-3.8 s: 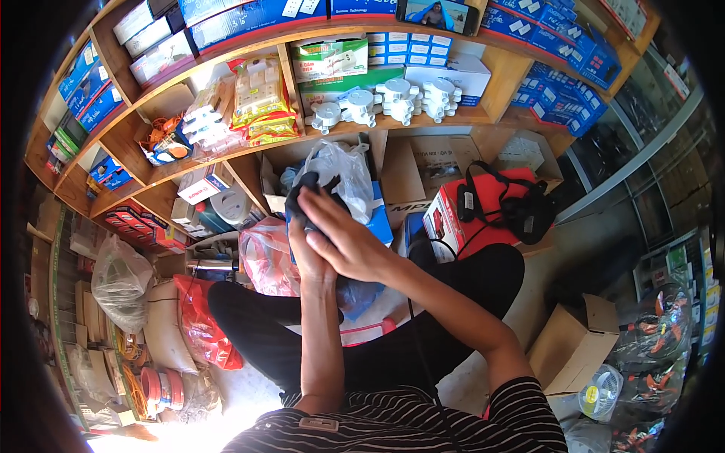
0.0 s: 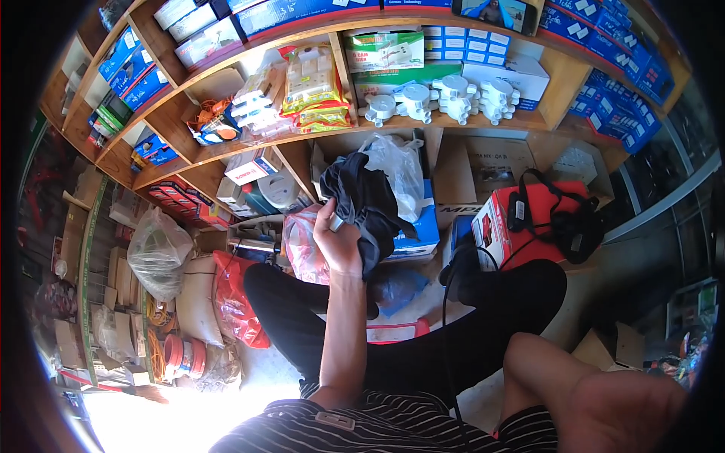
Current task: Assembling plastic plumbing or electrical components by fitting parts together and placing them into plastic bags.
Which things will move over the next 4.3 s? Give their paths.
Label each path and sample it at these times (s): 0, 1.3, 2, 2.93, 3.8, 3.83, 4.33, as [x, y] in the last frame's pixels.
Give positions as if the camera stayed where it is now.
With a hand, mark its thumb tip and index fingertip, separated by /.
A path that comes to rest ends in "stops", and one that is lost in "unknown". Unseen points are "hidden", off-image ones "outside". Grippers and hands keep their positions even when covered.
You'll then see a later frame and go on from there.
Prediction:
dark cloth: [362, 204] [368, 210] [373, 211] [434, 180] [382, 199] [379, 200] [426, 196]
white round junction box: hidden [361, 183] [350, 203] [370, 218] [350, 191] [347, 191] [368, 183]
left hand: [349, 209]/[339, 191] [337, 196]/[355, 180] [330, 200]/[353, 183] [367, 207]/[380, 200] [342, 188]/[376, 179] [341, 190]/[372, 177] [349, 188]/[375, 176]

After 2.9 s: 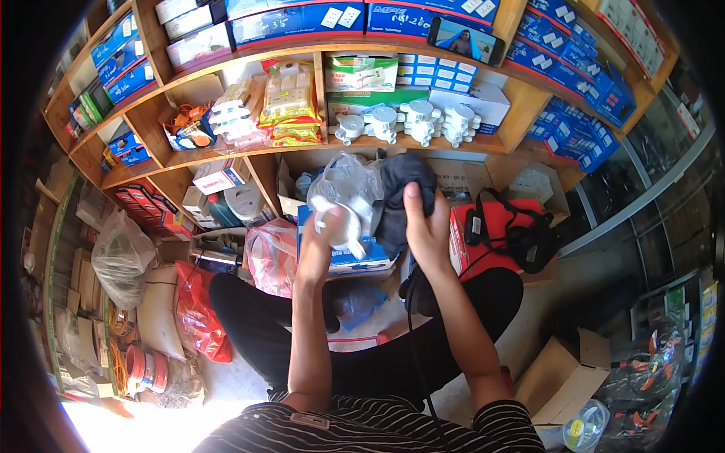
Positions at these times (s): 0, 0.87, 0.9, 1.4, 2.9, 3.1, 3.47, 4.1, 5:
dark cloth: [403, 193] [357, 207] [354, 207] [396, 205] [329, 195] [346, 194] [351, 205] [346, 195] [358, 226]
white round junction box: [341, 226] [324, 201] [322, 200] [341, 194] [371, 193] hidden hidden hidden [346, 201]
left hand: [340, 216]/[351, 211] [318, 198]/[348, 191] [317, 199]/[345, 189] [324, 198]/[348, 189] [330, 209]/[335, 193] [351, 218]/[349, 198] [367, 233]/[356, 190] [352, 210]/[353, 199] [327, 200]/[346, 194]
right hand: [401, 190]/[394, 181] [363, 224]/[381, 191] [351, 232]/[371, 191] [383, 214]/[401, 192] [365, 243]/[373, 183] [373, 222]/[388, 174] [374, 224]/[375, 202] [369, 225]/[372, 192] [367, 228]/[366, 204]

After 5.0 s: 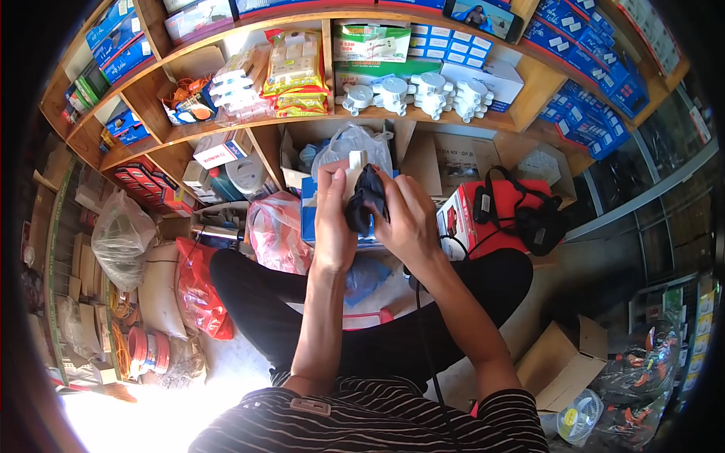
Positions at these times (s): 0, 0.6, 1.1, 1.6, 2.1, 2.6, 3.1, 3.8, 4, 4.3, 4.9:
dark cloth: [367, 199] [438, 179] [468, 163] [425, 209] [457, 174] [417, 219] [470, 160] [454, 138] [456, 135] [486, 133] [495, 181]
white round junction box: [355, 172] [449, 151] [473, 150] [438, 162] [405, 127] [403, 142] [493, 93] [484, 83] [483, 82] [477, 83] [477, 83]
clear plastic bag: [351, 153] [351, 153] [351, 153] [351, 153] [351, 153] [351, 153] [351, 153] [351, 153] [351, 153] [351, 153] [345, 187]
left hand: [335, 171]/[355, 165] [412, 154]/[413, 153] [440, 166]/[429, 152] [428, 205]/[443, 171] [403, 155]/[390, 116] [368, 126]/[403, 138] [379, 125]/[383, 110] [359, 115]/[358, 100] [353, 166]/[350, 153] [348, 185]/[350, 178] [345, 237]/[346, 234]
right hand: [376, 201]/[377, 176] [423, 180]/[426, 176] [441, 173]/[437, 182] [417, 180]/[412, 178] [470, 165]/[445, 159] [424, 172]/[404, 183] [492, 100]/[492, 114] [472, 93]/[478, 101] [469, 91]/[478, 100] [516, 100]/[510, 110] [515, 129]/[512, 134]

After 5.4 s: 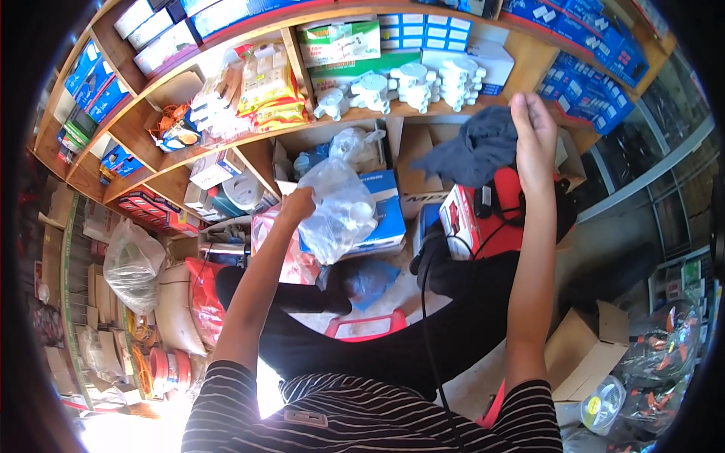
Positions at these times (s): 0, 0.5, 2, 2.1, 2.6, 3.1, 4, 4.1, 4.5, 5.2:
dark cloth: [476, 149] [470, 159] [403, 234] [396, 234] [387, 221] [301, 208] [307, 216] [320, 205] [365, 181] [377, 196]
white round junction box: [358, 213] [357, 216] [353, 197] [344, 198] [296, 223] [323, 230] [326, 208] [326, 205] [328, 192] [319, 224]
clear plastic bag: [336, 210] [339, 212] [341, 207] [337, 209] [336, 211] [325, 209] [276, 200] stops
left hand: [313, 200]/[315, 194] [345, 206]/[351, 201] [339, 203]/[336, 188] [335, 205]/[328, 190] [283, 216]/[287, 202] [298, 209]/[305, 180] [320, 210]/[343, 185] [323, 210]/[338, 185] [321, 222]/[319, 175] [283, 201]/[314, 193]
right hand: [518, 95]/[508, 104] [498, 103]/[495, 115] [382, 222]/[379, 209] [373, 220]/[377, 211] [367, 189]/[371, 170] [308, 258]/[292, 208] [324, 265]/[300, 240] [333, 239]/[315, 205] [350, 198]/[362, 168] [388, 179]/[386, 162]

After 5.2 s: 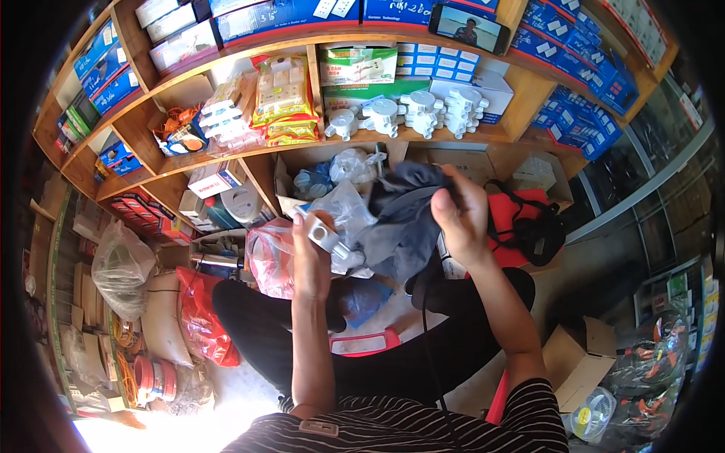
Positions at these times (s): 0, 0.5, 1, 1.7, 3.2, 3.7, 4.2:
dark cloth: [403, 217] [341, 246] [328, 222] [369, 236] [369, 216] [360, 199] [344, 179]
white round junction box: [330, 241] [339, 268] [333, 255] [345, 256] [346, 230] [354, 225] [368, 219]
left hand: [296, 217]/[324, 210] [328, 247]/[337, 218] [305, 224]/[324, 212] [322, 214]/[337, 218] [339, 228]/[346, 201] [340, 242]/[351, 200] [275, 238]/[317, 193]
right hand: [421, 202]/[412, 186] [350, 251]/[343, 223] [334, 274]/[326, 222] [350, 246]/[351, 200] [358, 244]/[362, 203] [352, 246]/[343, 204] [354, 237]/[357, 196]

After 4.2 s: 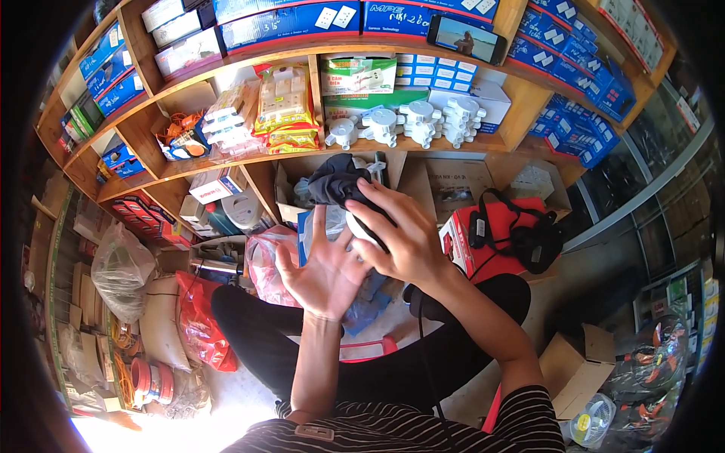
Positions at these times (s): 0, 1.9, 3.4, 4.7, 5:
dark cloth: [342, 187] [386, 225] [358, 230] [342, 221] [354, 230]
white round junction box: [365, 226] [389, 255] [309, 215] hidden hidden
left hand: [274, 244]/[316, 200] [374, 244]/[360, 213] [305, 222]/[320, 225] [284, 226]/[312, 214] [315, 225]/[318, 213]
right hand: [351, 244]/[354, 204] [396, 193]/[403, 187] [368, 233]/[378, 204] [391, 224]/[375, 211] [386, 217]/[395, 198]

